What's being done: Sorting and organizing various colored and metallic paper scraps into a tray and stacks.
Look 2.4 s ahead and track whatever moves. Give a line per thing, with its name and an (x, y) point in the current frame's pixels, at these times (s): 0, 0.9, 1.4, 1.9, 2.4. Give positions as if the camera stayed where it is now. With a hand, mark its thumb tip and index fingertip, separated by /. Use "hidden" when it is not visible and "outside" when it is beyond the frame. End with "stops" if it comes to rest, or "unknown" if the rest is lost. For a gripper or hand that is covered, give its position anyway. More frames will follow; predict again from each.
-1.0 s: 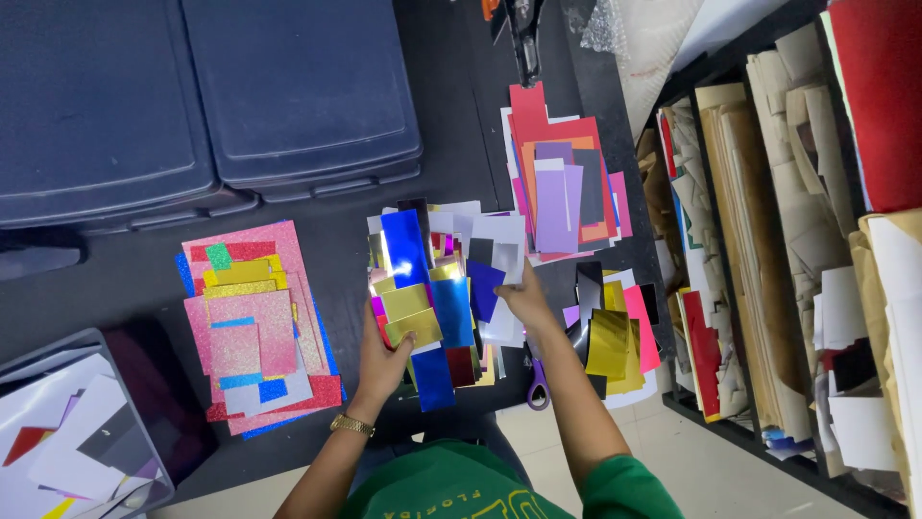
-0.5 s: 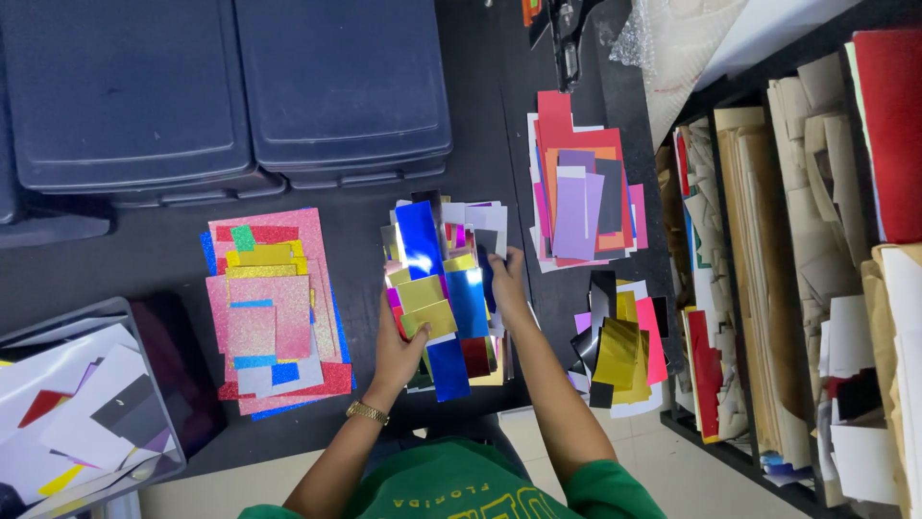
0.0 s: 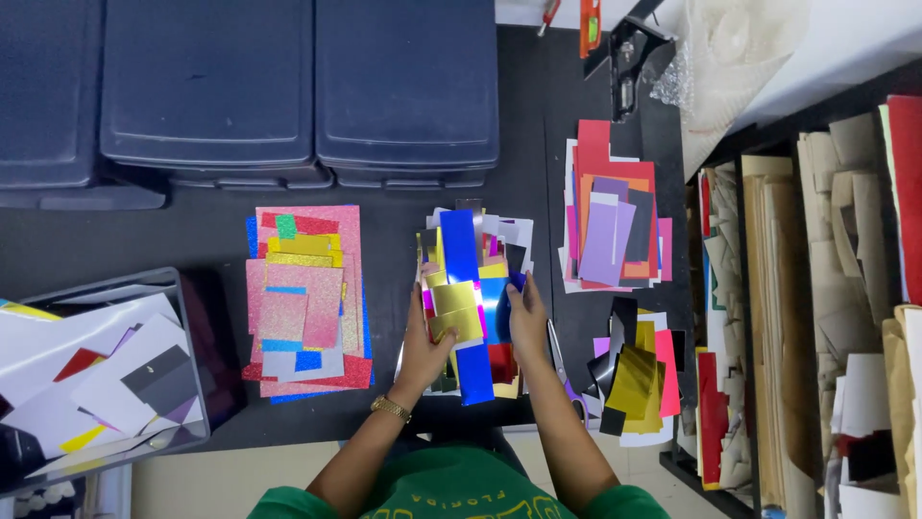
stack of metallic paper scraps: (470, 303) (471, 307) (462, 314) (458, 314) (400, 324)
left hand: (462, 331)/(420, 286) (436, 317)/(408, 282) (434, 335)/(406, 295) (410, 326)/(400, 294) (79, 413)/(23, 384)
right hand: (502, 286)/(526, 273) (503, 309)/(521, 290) (484, 333)/(507, 319) (492, 332)/(513, 319) (381, 330)/(401, 310)

